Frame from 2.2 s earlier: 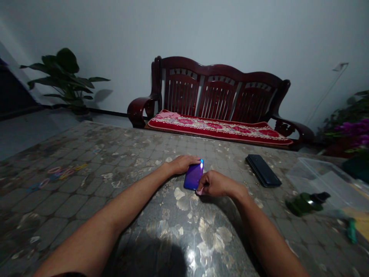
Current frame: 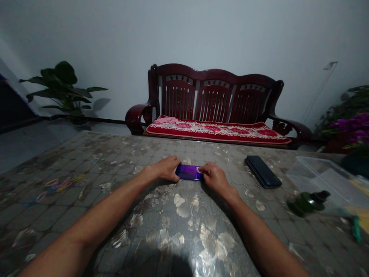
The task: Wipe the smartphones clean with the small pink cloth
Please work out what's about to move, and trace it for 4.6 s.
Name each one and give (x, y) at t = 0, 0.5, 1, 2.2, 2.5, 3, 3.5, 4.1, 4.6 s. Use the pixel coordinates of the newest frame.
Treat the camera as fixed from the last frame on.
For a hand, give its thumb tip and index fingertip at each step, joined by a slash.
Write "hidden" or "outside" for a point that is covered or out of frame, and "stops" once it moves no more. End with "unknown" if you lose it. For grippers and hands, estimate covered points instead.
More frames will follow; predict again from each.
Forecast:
small pink cloth: (199, 170) (196, 173) (195, 171) (204, 168) (190, 173) (196, 171) (195, 171) (188, 166) (182, 169)
left hand: (177, 179)/(180, 168) (183, 185)/(187, 169) (180, 184)/(186, 166) (182, 182)/(188, 171) (181, 181)/(186, 167) (182, 182)/(186, 160) (183, 183)/(186, 159) (182, 182)/(185, 158) (183, 182)/(185, 156)
right hand: (206, 173)/(198, 171) (202, 175)/(195, 174) (200, 174)/(195, 173) (207, 170)/(202, 169) (196, 175)/(189, 174) (200, 174)/(195, 173) (199, 174)/(194, 172) (191, 169)/(185, 168) (187, 172)/(180, 170)

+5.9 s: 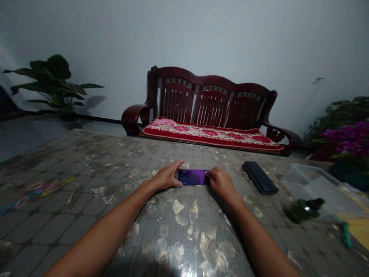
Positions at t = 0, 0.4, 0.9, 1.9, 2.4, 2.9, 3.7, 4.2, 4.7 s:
purple-backed smartphone: (193, 177) (192, 177) (198, 178) (199, 170) (196, 170) (198, 166) (190, 176) (190, 178) (193, 180)
small pink cloth: (207, 174) (201, 175) (212, 172) (213, 164) (205, 166) (212, 163) (216, 167) (211, 170) (204, 174)
left hand: (181, 186)/(184, 161) (182, 187)/(185, 163) (183, 186)/(191, 175) (186, 173)/(188, 172) (187, 175)/(188, 174) (186, 169)/(188, 169) (182, 180)/(178, 176) (179, 193)/(183, 177) (181, 196)/(187, 181)
right hand: (210, 176)/(206, 176) (206, 177)/(201, 177) (214, 174)/(209, 173) (215, 167)/(210, 164) (206, 171)/(201, 167) (214, 165)/(209, 162) (216, 166)/(213, 166) (211, 169)/(208, 169) (205, 175)/(201, 173)

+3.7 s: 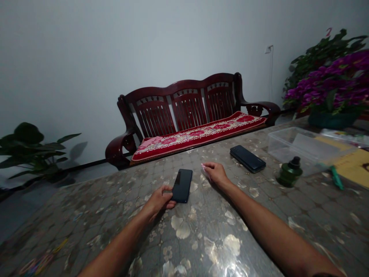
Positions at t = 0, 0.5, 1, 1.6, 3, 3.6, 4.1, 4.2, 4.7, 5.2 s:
small pink cloth: (204, 166) (200, 171) (195, 177) (186, 189) (182, 173) (179, 182) (180, 182) (180, 188) (185, 186) (185, 186)
left hand: (176, 194)/(172, 190) (176, 207)/(177, 189) (178, 210)/(180, 192) (182, 208)/(187, 208) (185, 211)/(190, 209) (183, 210)/(189, 209) (183, 211)/(190, 208) (183, 211)/(189, 209) (172, 199)/(181, 191) (178, 180)/(186, 178)
right hand: (202, 166)/(201, 166) (199, 170)/(198, 171) (196, 178)/(192, 178) (190, 189)/(184, 192) (186, 174)/(181, 175) (184, 181)/(179, 184) (185, 183)/(180, 186) (185, 188)/(180, 192) (189, 186)/(184, 189) (190, 187)/(185, 190)

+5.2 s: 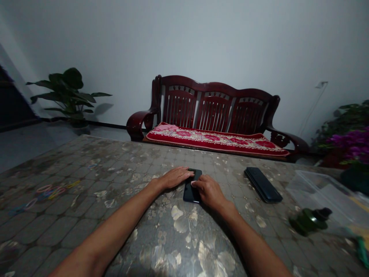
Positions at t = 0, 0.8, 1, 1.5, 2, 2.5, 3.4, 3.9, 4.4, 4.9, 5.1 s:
small pink cloth: (193, 183) (186, 190) (188, 186) (190, 187) (199, 191) (201, 189) (194, 179) (194, 177) (191, 179) (190, 182) (190, 182)
right hand: (198, 187)/(191, 187) (192, 194)/(186, 194) (193, 189)/(187, 190) (194, 192)/(188, 192) (202, 193)/(195, 194) (207, 194)/(199, 193) (199, 183)/(192, 183) (199, 182)/(192, 180) (195, 183)/(189, 183) stops

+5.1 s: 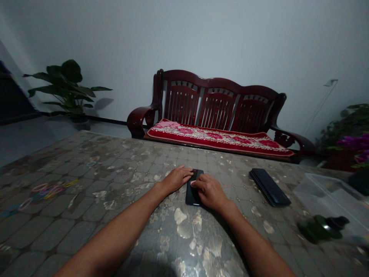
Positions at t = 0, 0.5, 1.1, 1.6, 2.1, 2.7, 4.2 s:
small pink cloth: (193, 183) (196, 180) (197, 179) (197, 180) (191, 196) (201, 200) (225, 189)
right hand: (199, 187)/(192, 187) (200, 185)/(194, 184) (202, 183)/(194, 182) (202, 187)/(194, 185) (200, 201)/(192, 202) (208, 204)/(201, 205) (208, 188)/(203, 186)

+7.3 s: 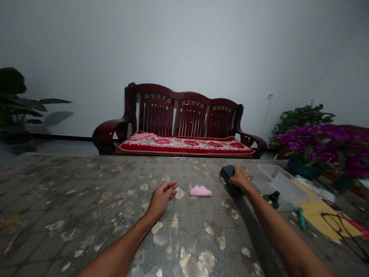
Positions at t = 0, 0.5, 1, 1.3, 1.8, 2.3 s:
purple-backed smartphone: (230, 175) (230, 176) (230, 177) (230, 177) (224, 181) (225, 184)
left hand: (174, 188)/(176, 184) (174, 189)/(176, 184) (196, 190)/(193, 184) (224, 186)/(220, 185) unknown

